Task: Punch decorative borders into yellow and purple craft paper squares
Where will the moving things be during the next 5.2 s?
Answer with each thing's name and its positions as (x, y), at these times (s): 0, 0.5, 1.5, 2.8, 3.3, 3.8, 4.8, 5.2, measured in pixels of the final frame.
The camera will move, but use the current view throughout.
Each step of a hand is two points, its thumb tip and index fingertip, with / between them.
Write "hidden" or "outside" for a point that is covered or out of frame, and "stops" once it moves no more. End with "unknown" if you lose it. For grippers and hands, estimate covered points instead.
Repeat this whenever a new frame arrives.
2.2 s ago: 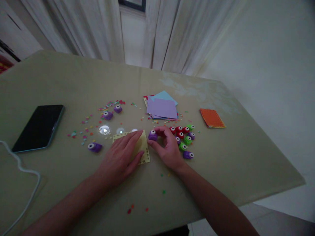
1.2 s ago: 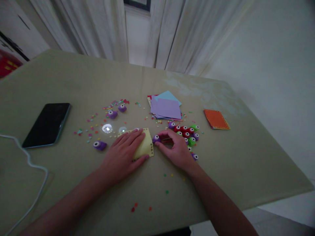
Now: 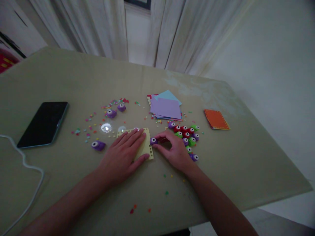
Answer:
left hand: (147, 155)/(146, 135) (147, 155)/(147, 135) (147, 155)/(148, 134) (146, 153)/(152, 139) stops
right hand: (153, 145)/(154, 140) (152, 146)/(151, 141) (152, 147)/(150, 141) (155, 146)/(148, 144) stops

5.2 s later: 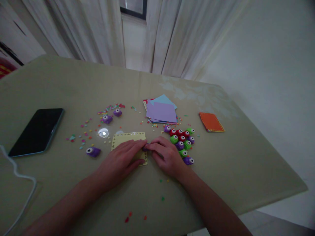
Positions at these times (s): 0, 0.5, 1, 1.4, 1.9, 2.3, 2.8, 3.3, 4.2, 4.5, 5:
yellow paper square with punched border: (129, 149) (130, 149) (130, 150) (130, 151) (132, 157) (128, 160) (130, 160) (132, 159) (132, 159) (132, 158) (129, 153)
purple craft punch: (146, 147) (146, 147) (147, 147) (143, 152) (156, 147) (166, 143) stops
purple craft punch: (107, 119) (107, 119) (107, 119) (107, 119) (107, 119) (106, 118) (117, 134) (140, 153) (144, 154) (150, 143) (150, 143)
left hand: (142, 159)/(147, 143) (140, 155)/(151, 148) (137, 153)/(150, 149) (139, 155)/(144, 142) (139, 154)/(142, 143) (111, 129)/(111, 116) (117, 136)/(121, 131) (136, 155)/(146, 146) (135, 156)/(148, 146) (144, 164)/(145, 141) (140, 158)/(141, 138)
right hand: (152, 150)/(144, 149) (154, 150)/(146, 151) (151, 151)/(146, 153) (149, 151)/(144, 145) (158, 144)/(153, 142) (140, 163)/(137, 162) (143, 158)/(139, 150) (143, 157)/(140, 150) (142, 158)/(141, 152) (149, 149)/(148, 140) (150, 147)/(149, 139)

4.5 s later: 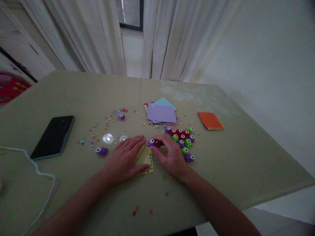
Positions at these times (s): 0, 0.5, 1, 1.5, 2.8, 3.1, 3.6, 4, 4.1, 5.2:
purple craft punch: (152, 142) (152, 142) (150, 146) (147, 146) (147, 147) (147, 147) (147, 148) (146, 147) (146, 147) (149, 147)
left hand: (147, 163)/(147, 141) (144, 157)/(144, 138) (145, 157)/(144, 138) (146, 161)/(146, 139) (146, 162)/(147, 139) (146, 162)/(147, 140) (145, 157)/(148, 140) (145, 159)/(146, 140) (145, 159)/(146, 140) (145, 154)/(152, 144)
right hand: (151, 148)/(150, 140) (152, 146)/(151, 139) (150, 150)/(148, 144) (149, 149)/(146, 145) (149, 150)/(145, 146) (149, 150)/(145, 145) (151, 150)/(144, 146) (151, 150)/(145, 146) (151, 150)/(144, 146) (151, 151)/(148, 153)

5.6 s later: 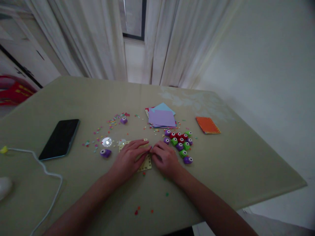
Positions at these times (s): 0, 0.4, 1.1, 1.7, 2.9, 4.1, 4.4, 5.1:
purple craft punch: (150, 152) (149, 152) (156, 147) (162, 142) stops
purple craft punch: (106, 153) (106, 153) (107, 143) (117, 142) (143, 155) (149, 151) (149, 154) (149, 158)
left hand: (145, 152)/(151, 147) (146, 159)/(146, 143) (114, 141)/(109, 141) (122, 138)/(121, 135) (146, 156)/(145, 151) (145, 157)/(150, 145) (145, 159)/(150, 149) (145, 162)/(151, 155)
right hand: (153, 152)/(149, 155) (148, 151)/(148, 149) (151, 151)/(148, 151) (146, 155)/(144, 154) (142, 161)/(143, 152) (148, 161)/(150, 147) (148, 163)/(150, 150) (150, 165)/(151, 155)

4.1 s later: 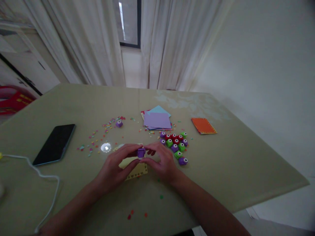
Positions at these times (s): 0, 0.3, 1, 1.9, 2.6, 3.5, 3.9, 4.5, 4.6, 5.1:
purple craft punch: (141, 153) (141, 155) (141, 160) (141, 156) (138, 157) (138, 158) (139, 157) (147, 152) (147, 151) (147, 149)
left hand: (139, 158)/(143, 146) (138, 160)/(143, 150) (138, 164)/(143, 156) (140, 162)/(144, 150) (137, 163)/(141, 154) (138, 163)/(141, 155) (142, 161)/(138, 154) (141, 161)/(140, 147) (141, 165)/(140, 145) (138, 161)/(139, 143)
right hand: (140, 162)/(143, 148) (140, 165)/(143, 152) (142, 166)/(144, 157) (143, 161)/(141, 151) (141, 164)/(140, 155) (139, 165)/(140, 156) (138, 168)/(137, 154) (145, 155)/(142, 149) (148, 153)/(143, 149) (149, 151)/(144, 146)

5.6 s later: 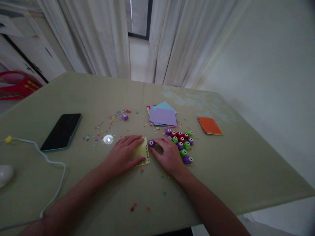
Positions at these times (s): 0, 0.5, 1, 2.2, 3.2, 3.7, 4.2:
left hand: (143, 157)/(145, 140) (143, 158)/(145, 141) (143, 159)/(145, 142) (145, 162)/(145, 142) (145, 161)/(145, 143) (144, 153)/(147, 141) (141, 151)/(152, 145)
right hand: (151, 148)/(150, 142) (151, 148)/(151, 142) (150, 149)/(149, 143) (151, 148)/(148, 142) (151, 149)/(148, 143) (151, 149)/(146, 145) (153, 148)/(146, 148)

